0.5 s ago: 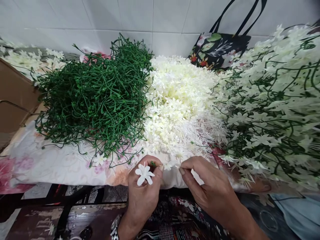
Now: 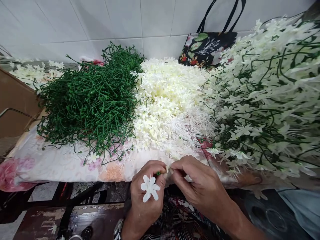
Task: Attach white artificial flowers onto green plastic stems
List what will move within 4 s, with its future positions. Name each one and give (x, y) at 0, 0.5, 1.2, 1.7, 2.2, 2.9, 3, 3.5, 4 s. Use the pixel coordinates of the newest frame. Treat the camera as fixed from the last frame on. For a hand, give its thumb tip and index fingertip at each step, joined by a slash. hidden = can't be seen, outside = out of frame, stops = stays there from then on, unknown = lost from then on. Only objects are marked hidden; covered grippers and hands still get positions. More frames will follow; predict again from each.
green stem with white flowers: (153, 184) (161, 186) (172, 193) (166, 191) (176, 199) (173, 193) (173, 192) (173, 190) (173, 186)
white artificial flower: (167, 171) (185, 183) (191, 181) (189, 185) (183, 183) (179, 182) (179, 181) (176, 177) (175, 175)
left hand: (163, 171)/(168, 175) (179, 179)/(181, 179) (184, 183)/(194, 176) (177, 179)/(190, 180) (172, 193)/(185, 185) (167, 199)/(170, 200) (166, 199)/(169, 200) (167, 199)/(169, 199) (166, 190)/(171, 197)
right hand: (177, 169)/(172, 175) (193, 179)/(189, 185) (194, 176)/(193, 184) (194, 181)/(193, 186) (188, 182)/(186, 189) (184, 180)/(182, 189) (184, 181)/(181, 188) (182, 180)/(179, 186) (180, 177)/(175, 183)

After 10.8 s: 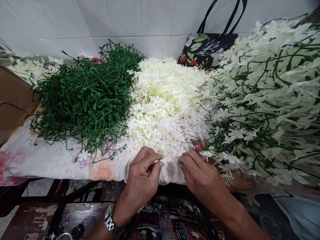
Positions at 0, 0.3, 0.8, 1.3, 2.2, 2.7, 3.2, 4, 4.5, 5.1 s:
white artificial flower: (163, 161) (159, 160) (153, 158) (163, 162) (154, 160) (162, 170) (167, 171) (168, 165) (167, 166) (171, 164)
green plastic stem: hidden hidden hidden hidden hidden hidden hidden hidden (114, 170) (153, 175)
left hand: (159, 161)/(165, 162) (159, 160)/(158, 158) (156, 159)/(152, 158) (164, 161)/(163, 159) (156, 158)/(151, 159) (163, 167)/(165, 168) (162, 169)/(169, 171) (89, 164)/(95, 166) (102, 176)/(107, 182) (143, 153)/(147, 158)
right hand: (185, 163)/(178, 164) (178, 162)/(173, 160) (177, 159)/(169, 157) (173, 162)/(167, 164) (175, 157)/(170, 157) (167, 167)/(163, 173) (168, 171)/(163, 164) (171, 169)/(169, 168) (171, 169)/(169, 170) (175, 165)/(171, 167)

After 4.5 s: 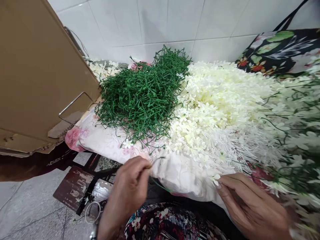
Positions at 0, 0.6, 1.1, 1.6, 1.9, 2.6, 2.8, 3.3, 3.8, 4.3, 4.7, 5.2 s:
white artificial flower: (215, 179) (221, 179) (229, 190) (226, 189) (220, 183) (214, 182) (215, 182) (219, 188) (216, 185) (213, 185) (202, 192) (186, 202)
green plastic stem: (156, 163) (194, 183) (207, 181) (214, 187) (211, 183) hidden hidden hidden (210, 185) (201, 173) (195, 164) (200, 167)
left hand: (145, 166)/(150, 172) (184, 157)/(188, 163) (202, 174)/(212, 187) (208, 184)/(222, 195) (207, 180)/(217, 192) (203, 180)/(211, 196) (203, 181)/(214, 193) (203, 182)/(215, 192) (204, 181)/(216, 190) (201, 180)/(212, 192) (193, 165)/(197, 167) (208, 197)/(216, 206)
right hand: (221, 185)/(217, 185) (227, 182)/(223, 182) (237, 193)/(232, 198) (238, 193)/(228, 201) (231, 189)/(223, 196) (221, 185)/(217, 193) (222, 187)/(219, 195) (231, 193)/(222, 194) (224, 188)/(218, 190) (221, 185)/(215, 190) (206, 203)/(199, 194) (218, 210)/(203, 202)

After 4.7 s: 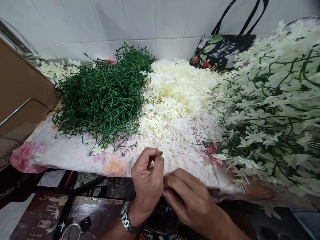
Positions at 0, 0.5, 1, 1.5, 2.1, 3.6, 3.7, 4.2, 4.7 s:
white artificial flower: (167, 179) (155, 193) (180, 166) (167, 164) (149, 160) (152, 178) (151, 177) (149, 169) (156, 178)
green plastic stem: (160, 156) (165, 157) (170, 159) (174, 160) (158, 176) (163, 189) (163, 188) (171, 163) (175, 168)
white artificial flower: hidden hidden hidden hidden (170, 159) (172, 167) (172, 165) (186, 165) (182, 168)
left hand: (158, 157)/(161, 158) (172, 182)/(178, 188) (167, 153)/(174, 155) (165, 153)/(172, 157) (176, 159)/(171, 157) (173, 169)/(175, 168) (172, 166)/(173, 168) (170, 159)/(175, 161) (174, 166)/(179, 170)
right hand: (169, 188)/(164, 182) (177, 191)/(167, 188) (200, 161)/(193, 164) (202, 163)/(195, 166) (193, 164)/(193, 169) (179, 171)/(177, 166) (177, 173)/(178, 157) (190, 165)/(188, 167) (187, 170)/(185, 173)

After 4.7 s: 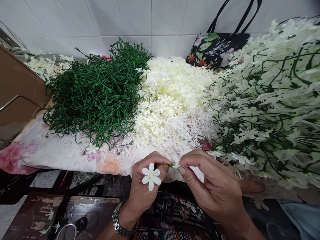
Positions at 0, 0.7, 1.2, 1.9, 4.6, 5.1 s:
white artificial flower: (151, 176) (156, 175) (157, 173) (159, 171) hidden hidden
white artificial flower: (177, 165) (173, 161) (171, 159) (169, 159) hidden hidden
left hand: (169, 164)/(174, 168) (168, 162)/(172, 169) (166, 162)/(170, 168) (164, 165)/(167, 171) (153, 145)/(161, 143) (155, 145)/(161, 149)
right hand: (182, 167)/(180, 171) (176, 161)/(173, 165) (174, 161)/(172, 164) (172, 160)/(170, 164) unknown

